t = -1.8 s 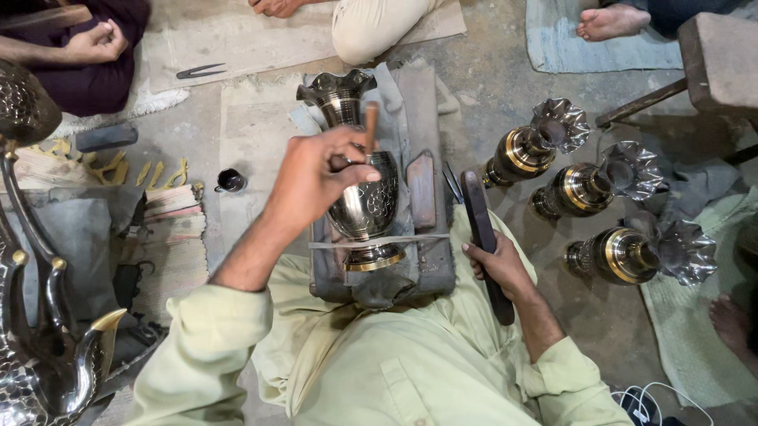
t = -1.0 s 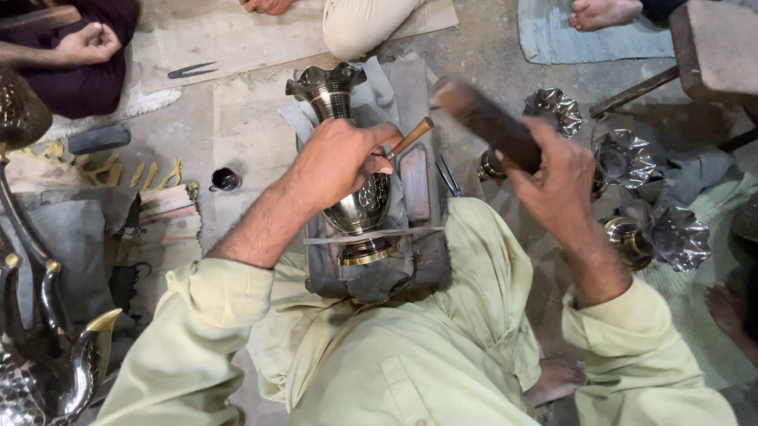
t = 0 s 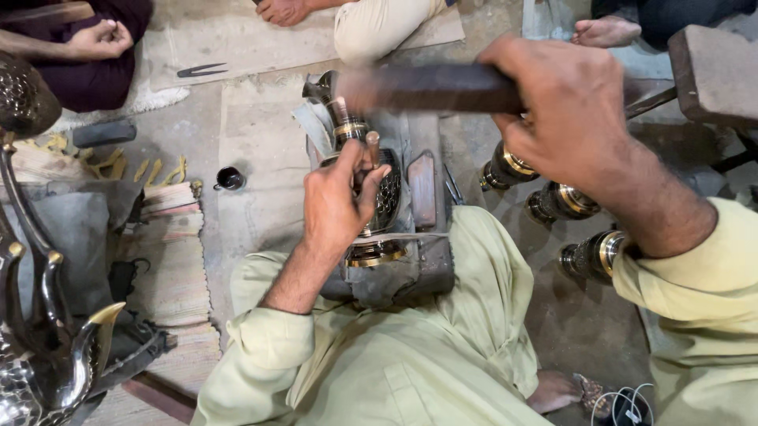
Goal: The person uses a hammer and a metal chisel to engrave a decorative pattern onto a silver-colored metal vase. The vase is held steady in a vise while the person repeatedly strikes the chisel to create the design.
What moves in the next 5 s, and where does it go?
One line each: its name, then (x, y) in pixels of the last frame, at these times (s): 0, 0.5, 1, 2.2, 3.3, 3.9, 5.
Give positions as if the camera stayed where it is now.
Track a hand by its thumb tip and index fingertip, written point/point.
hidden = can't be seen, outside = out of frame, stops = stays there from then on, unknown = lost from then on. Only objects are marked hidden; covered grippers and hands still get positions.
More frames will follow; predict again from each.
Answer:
small metal chisel with brown handle: (372, 151) (343, 150) (417, 141) (431, 150) (397, 140) (347, 164) (421, 150)
dark wooden bar mallet: (497, 90) (516, 105) (505, 171) (557, 189) (533, 117) (471, 85) (510, 181)
left hand: (383, 166)/(364, 160) (362, 155)/(357, 150) (408, 171)/(412, 135) (411, 175)/(427, 145) (395, 169)/(383, 142) (370, 168)/(348, 169) (410, 181)/(415, 145)
right hand: (499, 107)/(495, 70) (509, 130)/(489, 87) (482, 198)/(496, 169) (519, 202)/(538, 191) (525, 140)/(526, 99) (469, 107)/(446, 69) (488, 201)/(502, 174)

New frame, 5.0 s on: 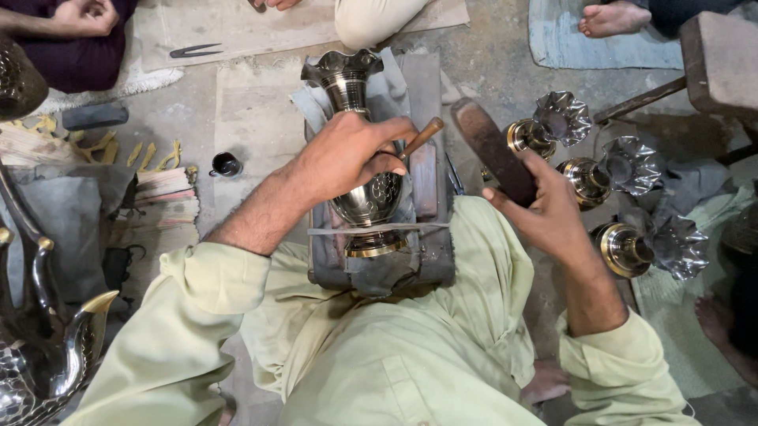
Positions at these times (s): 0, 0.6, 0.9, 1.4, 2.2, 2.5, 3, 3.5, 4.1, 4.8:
small metal chisel with brown handle: (418, 141) (431, 147) (426, 145) (418, 144) (340, 142) (403, 142) (428, 160) (427, 176) (401, 149) (353, 153)
dark wooden bar mallet: (509, 173) (526, 182) (533, 183) (519, 158) (502, 104) (494, 150) (537, 176) (515, 203) (513, 146) (448, 85)
left hand: (406, 174)/(412, 136) (407, 173)/(423, 146) (408, 175)/(410, 145) (398, 171)/(404, 145) (366, 154)/(351, 144) (396, 173)/(395, 142) (401, 179)/(419, 159) (396, 191)/(415, 172) (382, 177)/(387, 156) (369, 172)/(351, 157)
right hand: (487, 194)/(501, 165) (521, 204)/(531, 179) (511, 190)/(529, 169) (523, 178)/(527, 146) (496, 123)/(481, 87) (479, 175)/(495, 146) (524, 184)/(539, 158) (517, 221)/(526, 192) (522, 166)/(521, 129) (455, 108)/(439, 66)

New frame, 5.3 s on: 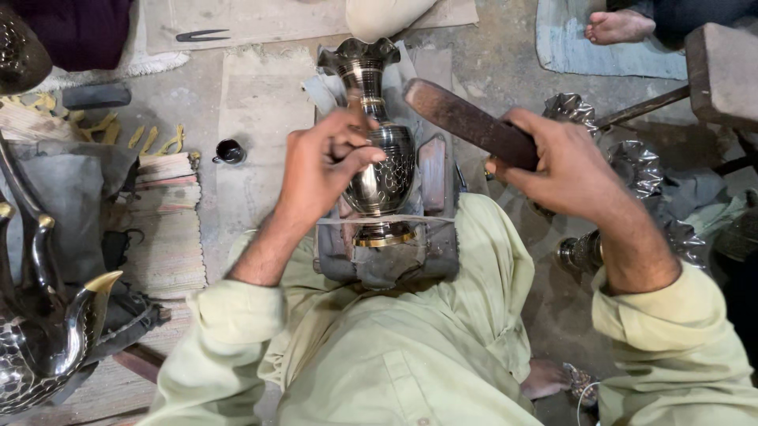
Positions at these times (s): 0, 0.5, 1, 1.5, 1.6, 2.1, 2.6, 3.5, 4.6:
small metal chisel with brown handle: (356, 116) (411, 147) (432, 163) (429, 168) (429, 165) (414, 148) (388, 148) (345, 167) (423, 168)
dark wooden bar mallet: (503, 140) (544, 140) (529, 183) (525, 197) (570, 187) (561, 167) (537, 119) (505, 105) (542, 165)
left hand: (378, 153)/(369, 130) (392, 168)/(402, 145) (400, 178)/(418, 162) (393, 177)/(416, 164) (395, 175)/(419, 160) (387, 169)/(396, 151) (376, 170)/(380, 151) (366, 168)/(352, 162) (395, 185)/(411, 164)
right hand: (495, 169)/(507, 146) (540, 156)/(541, 123) (534, 197)/(542, 168) (528, 216)/(533, 190) (534, 194)/(556, 177) (529, 179)/(554, 158) (521, 140)/(504, 98) (492, 122)/(466, 89) (543, 182)/(546, 149)

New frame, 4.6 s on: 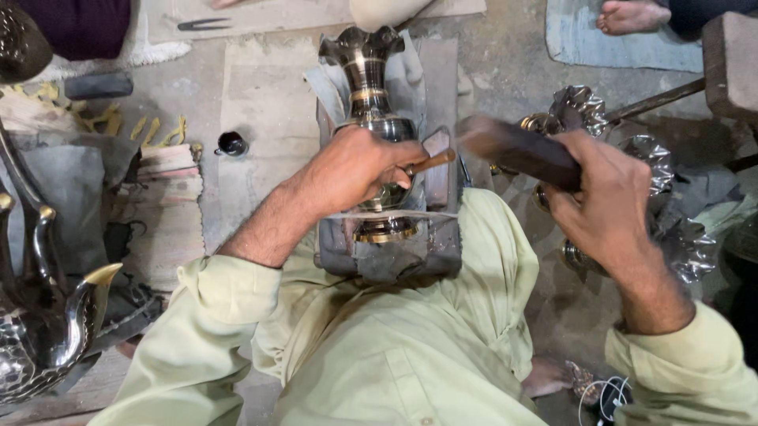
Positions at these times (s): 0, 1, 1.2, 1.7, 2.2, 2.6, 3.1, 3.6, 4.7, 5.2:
small metal chisel with brown handle: (429, 163) (384, 153) (379, 152) (400, 150) (432, 169) (435, 169) (399, 159) (419, 165) (404, 153) (395, 173)
dark wooden bar mallet: (551, 162) (533, 101) (545, 112) (559, 130) (550, 172) (536, 192) (548, 149) (547, 142) (514, 202) (550, 146)
left hand: (400, 180)/(417, 159) (382, 172)/(377, 154) (380, 171)/(380, 151) (380, 172)/(397, 153) (387, 183)/(425, 162) (394, 181)/(423, 168) (392, 177)/(392, 159) (406, 179)/(409, 161) (397, 175)/(396, 153) (377, 184)/(386, 173)
right hand: (551, 180)/(556, 146) (514, 110)/(519, 71) (533, 126)/(519, 90) (545, 146)/(538, 110) (551, 192)/(556, 155) (542, 215)/(541, 174) (546, 165)/(539, 134) (544, 150)/(541, 127) (512, 222)/(523, 200) (539, 148)/(522, 124)

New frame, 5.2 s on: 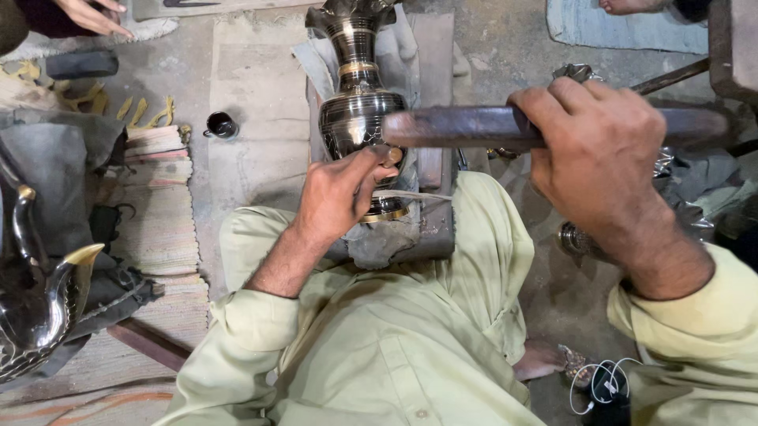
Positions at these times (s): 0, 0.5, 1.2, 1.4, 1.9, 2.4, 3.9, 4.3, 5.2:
small metal chisel with brown handle: (391, 159) (366, 165) (409, 149) (417, 148) (435, 160) (443, 172) (313, 158) (312, 165) (323, 163)
dark wooden bar mallet: (554, 127) (535, 125) (558, 121) (566, 125) (551, 154) (539, 196) (406, 225) (409, 215) (466, 167)
left hand: (372, 169)/(381, 158) (373, 169)/(372, 153) (392, 166)/(403, 142) (388, 167)/(406, 141) (407, 167)/(430, 148) (401, 171)/(437, 163) (340, 165)/(326, 153) (340, 177)/(328, 161) (350, 171)/(331, 163)
right hand: (542, 130)/(524, 104) (521, 140)/(508, 109) (556, 125)/(557, 97) (563, 130)/(569, 103) (538, 169)/(553, 142) (525, 202)/(539, 185) (407, 230)/(407, 208) (416, 217)/(423, 207) (451, 198)/(448, 173)

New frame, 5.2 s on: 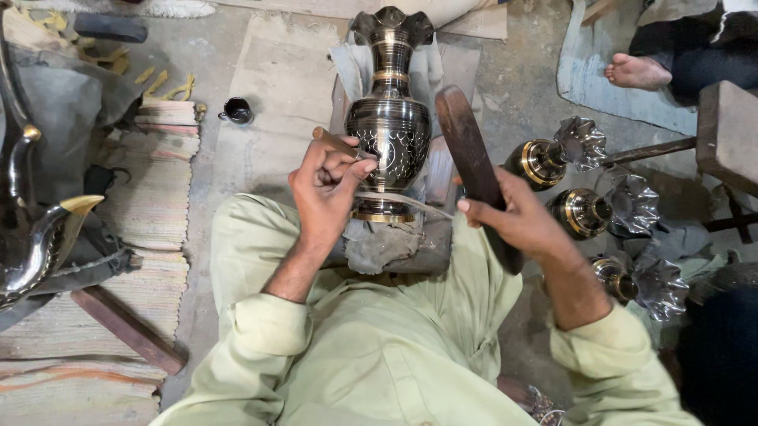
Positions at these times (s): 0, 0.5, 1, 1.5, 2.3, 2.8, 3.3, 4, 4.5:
small metal chisel with brown handle: (342, 146) (347, 154) (326, 149) (353, 151) (365, 146) (393, 154) (420, 169) (349, 146) (346, 175)
dark wooden bar mallet: (478, 180) (481, 92) (492, 58) (465, 67) (559, 39) (568, 129) (550, 165) (525, 156) (493, 93)
left hand: (367, 160)/(351, 147) (366, 158)/(349, 147) (356, 157)/(339, 148) (371, 155)/(351, 156) (367, 158)/(365, 131) (374, 170)/(392, 151) (384, 176)/(411, 162) (372, 157)/(355, 154) (373, 165)/(356, 163)
right hand: (459, 207)/(459, 183) (436, 103)/(415, 78) (440, 72)/(430, 56) (420, 67)/(404, 55) (538, 67)/(536, 16) (545, 143)/(534, 107) (553, 180)/(555, 149) (524, 173)/(517, 138) (427, 106)/(418, 92)

